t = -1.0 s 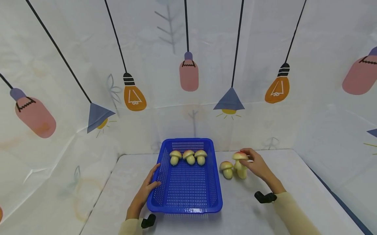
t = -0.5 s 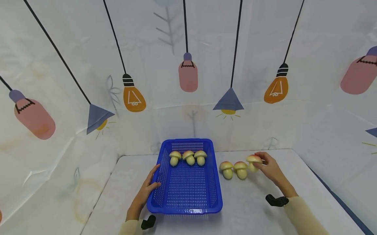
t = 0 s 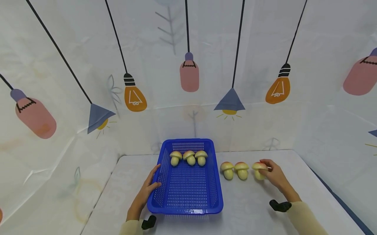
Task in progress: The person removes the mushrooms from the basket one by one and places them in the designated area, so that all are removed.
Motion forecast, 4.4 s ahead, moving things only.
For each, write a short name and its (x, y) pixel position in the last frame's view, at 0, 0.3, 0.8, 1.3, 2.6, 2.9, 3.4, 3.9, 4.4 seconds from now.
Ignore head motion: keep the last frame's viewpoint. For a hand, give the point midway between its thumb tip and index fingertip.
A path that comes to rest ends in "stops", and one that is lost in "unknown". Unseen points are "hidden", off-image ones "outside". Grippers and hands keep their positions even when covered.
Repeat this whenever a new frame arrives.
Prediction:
right hand: (262, 168) (261, 169) (260, 167) (263, 164) (218, 144) (208, 146) (199, 148) (192, 151) (191, 155)

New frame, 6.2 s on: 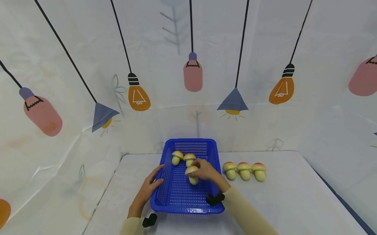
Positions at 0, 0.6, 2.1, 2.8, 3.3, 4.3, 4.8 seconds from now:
toy mushroom with red-yellow cap: (193, 174) (201, 174) (236, 176) (235, 185) stops
right hand: (191, 173) (200, 172) (239, 175) (236, 183) stops

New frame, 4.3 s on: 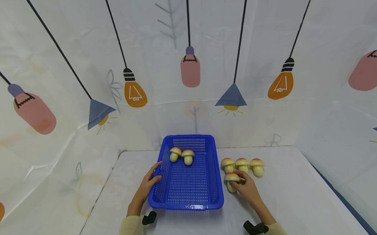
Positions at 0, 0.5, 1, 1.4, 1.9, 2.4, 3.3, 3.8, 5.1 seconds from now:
toy mushroom with red-yellow cap: (188, 157) (188, 157) (188, 157) (188, 157) (188, 157) (188, 157) (188, 157) (188, 157) (183, 163)
right hand: (234, 179) (234, 179) (234, 179) (235, 179) (238, 173) (233, 160) (201, 149) (193, 148) (183, 159)

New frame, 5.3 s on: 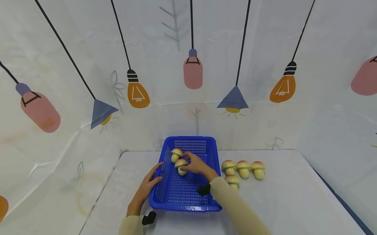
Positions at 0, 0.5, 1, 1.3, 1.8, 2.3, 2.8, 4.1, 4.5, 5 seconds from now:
toy mushroom with red-yellow cap: (181, 166) (175, 172) (174, 175) (174, 176) (175, 173) (179, 171) (190, 175) (210, 171) (216, 169) (223, 169)
right hand: (182, 164) (175, 172) (172, 174) (172, 174) (173, 173) (178, 170) (189, 173) (212, 169) (219, 167) (227, 167)

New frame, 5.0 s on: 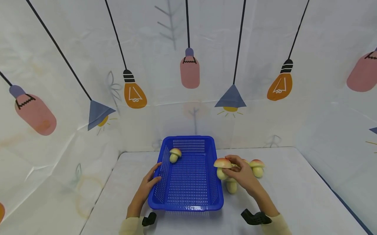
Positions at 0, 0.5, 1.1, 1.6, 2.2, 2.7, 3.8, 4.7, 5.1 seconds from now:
toy mushroom with red-yellow cap: (222, 168) (229, 169) (236, 173) (245, 176) (248, 181) (247, 184) stops
right hand: (225, 166) (233, 167) (240, 170) (248, 174) (251, 178) stops

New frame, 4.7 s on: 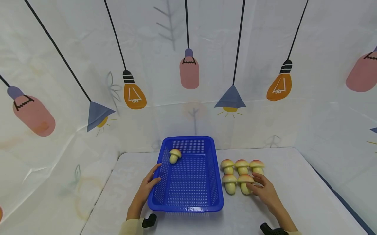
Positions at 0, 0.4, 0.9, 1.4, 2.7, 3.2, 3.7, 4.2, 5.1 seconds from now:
right hand: (252, 181) (252, 180) (252, 172) (233, 160) (186, 153) (178, 159) stops

